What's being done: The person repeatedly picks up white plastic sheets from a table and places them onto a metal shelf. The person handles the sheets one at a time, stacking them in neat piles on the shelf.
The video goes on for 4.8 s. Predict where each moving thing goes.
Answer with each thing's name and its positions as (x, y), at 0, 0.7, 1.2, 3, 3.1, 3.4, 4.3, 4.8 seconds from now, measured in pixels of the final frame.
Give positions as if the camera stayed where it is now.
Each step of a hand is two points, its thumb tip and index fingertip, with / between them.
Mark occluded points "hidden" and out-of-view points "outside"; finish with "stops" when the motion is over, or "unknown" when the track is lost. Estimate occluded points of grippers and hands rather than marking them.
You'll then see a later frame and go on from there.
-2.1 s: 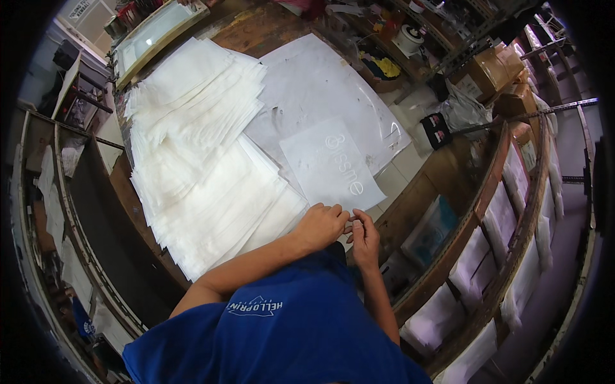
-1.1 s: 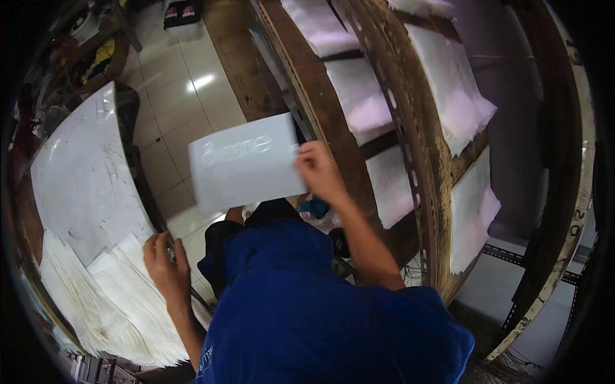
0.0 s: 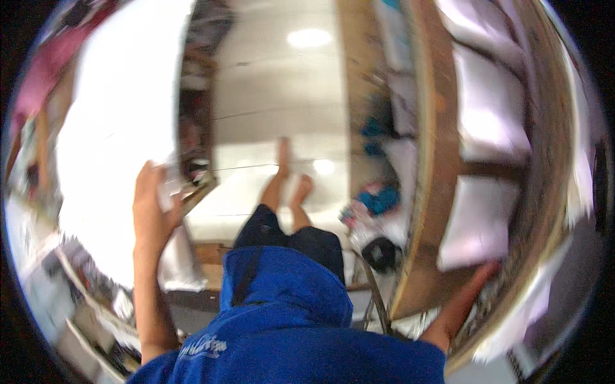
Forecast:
white printed plastic sheet: hidden (79, 102) (108, 83) (466, 241) stops
left hand: (172, 193)/(157, 166) (88, 103)/(83, 103) (116, 90)/(117, 89) (176, 191)/(162, 173) (176, 191)/(162, 172) (183, 191)/(166, 171) (177, 209)/(166, 183) (88, 105)/(87, 101)
right hand: (497, 249)/(497, 251) (353, 152)/(353, 147) (317, 137)/(318, 126) (457, 250)/(457, 249) (458, 249)/(458, 248) (460, 241)/(461, 241) (355, 195)/(357, 189) (312, 217)/(313, 212)

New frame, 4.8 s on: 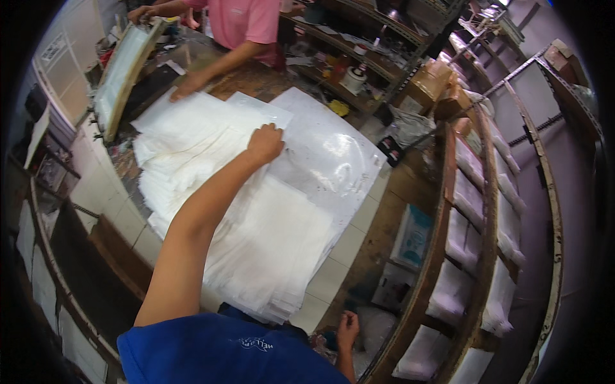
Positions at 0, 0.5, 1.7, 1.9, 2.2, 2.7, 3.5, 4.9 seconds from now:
white printed plastic sheet: (259, 113) (282, 136) (334, 303) (334, 313) (338, 313) (347, 317) (320, 331) hidden
white printed plastic sheet: hidden hidden hidden hidden hidden hidden (192, 92) (366, 295)
left hand: (281, 144)/(278, 139) (286, 155)/(285, 155) (323, 273)/(348, 281) (322, 275)/(347, 282) (319, 278)/(345, 285) (297, 264)/(312, 263) (221, 195)/(229, 186) (349, 289)/(359, 281)
right hand: (345, 317)/(345, 315) (332, 311)/(332, 308) (336, 352)/(338, 349) (338, 355)/(340, 352) (342, 355)/(343, 353) (350, 354)/(352, 351) (325, 344)/(330, 339) unknown

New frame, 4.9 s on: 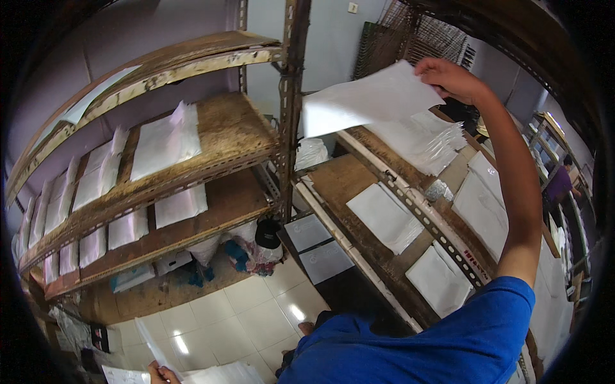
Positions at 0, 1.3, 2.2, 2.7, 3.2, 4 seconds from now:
white printed plastic sheet: (370, 99) (385, 110) hidden hidden hidden hidden
white printed plastic sheet: (156, 348) (253, 240) (390, 123) stops
left hand: (163, 370)/(155, 363) (249, 271)/(247, 260) (273, 317)/(263, 301) (257, 339)/(245, 327) outside outside
right hand: (422, 81)/(417, 78) (316, 160)/(302, 148) (429, 114)/(433, 117) (431, 121)/(432, 119) (308, 89)/(307, 80) (203, 330)/(192, 319)

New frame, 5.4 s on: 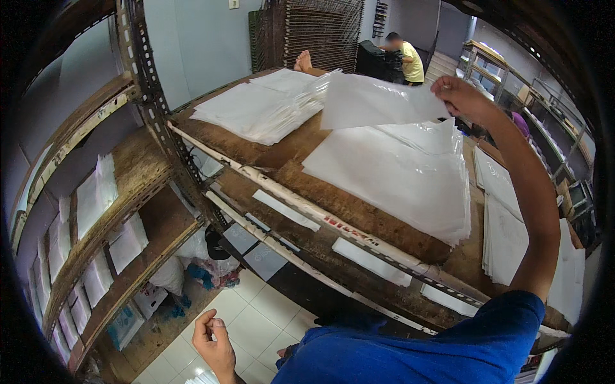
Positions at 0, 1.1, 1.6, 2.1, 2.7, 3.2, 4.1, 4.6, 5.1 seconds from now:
white printed plastic sheet: (380, 101) (380, 173) (380, 173) (380, 173) (380, 173) (380, 173) hidden hidden hidden
white printed plastic sheet: hidden hidden hidden hidden outside outside (386, 168) (378, 167) (378, 167)
left hand: (217, 321)/(215, 314) (258, 351)/(250, 344) outside unknown
right hand: (439, 95)/(436, 96) (431, 111)/(429, 108) (210, 362)/(190, 350) outside outside outside/(166, 382) (426, 134)/(434, 130) (430, 136)/(430, 126) (166, 270)/(153, 243)

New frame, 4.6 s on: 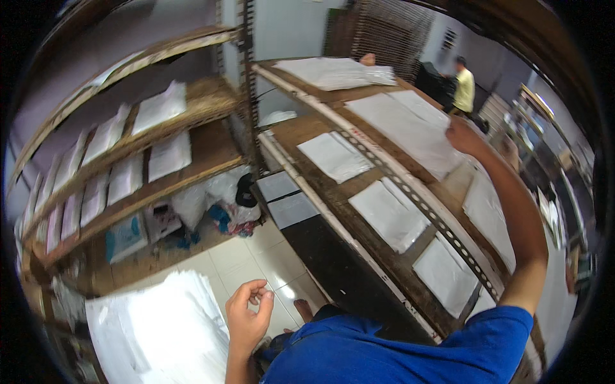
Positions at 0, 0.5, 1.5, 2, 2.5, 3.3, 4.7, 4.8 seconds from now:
white printed plastic sheet: hidden outside (132, 346) (237, 275) (520, 166) (514, 241) stops
left hand: (270, 295)/(266, 286) (208, 338)/(200, 334) (124, 353)/(125, 357) (232, 292)/(232, 296) (318, 315)/(313, 312) (333, 332)/(328, 331) outside (153, 383)/outside
right hand: (451, 130)/(453, 125) (275, 90)/(268, 84) (198, 284)/(191, 264) (228, 263)/(221, 255) (543, 153)/(538, 144) (529, 194)/(528, 195) (250, 322)/(235, 314) (254, 320)/(239, 311)

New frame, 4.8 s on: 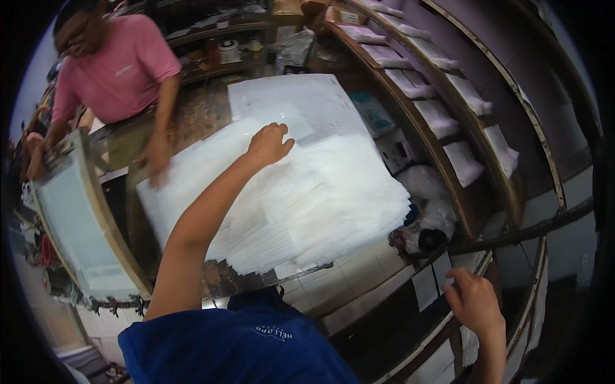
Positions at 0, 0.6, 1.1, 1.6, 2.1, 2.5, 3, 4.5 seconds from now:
white printed plastic sheet: (275, 124) (312, 125) (449, 228) outside outside stops
left hand: (292, 143)/(285, 136) (301, 122)/(304, 114) (428, 250)/(461, 251) (417, 356)/(443, 355) (396, 361)/(413, 361) (393, 356)/(408, 355) (377, 333)/(390, 322) (338, 148)/(344, 148)
right hand: (448, 290)/(454, 279) (437, 320)/(444, 309) (474, 270)/(470, 260) unknown

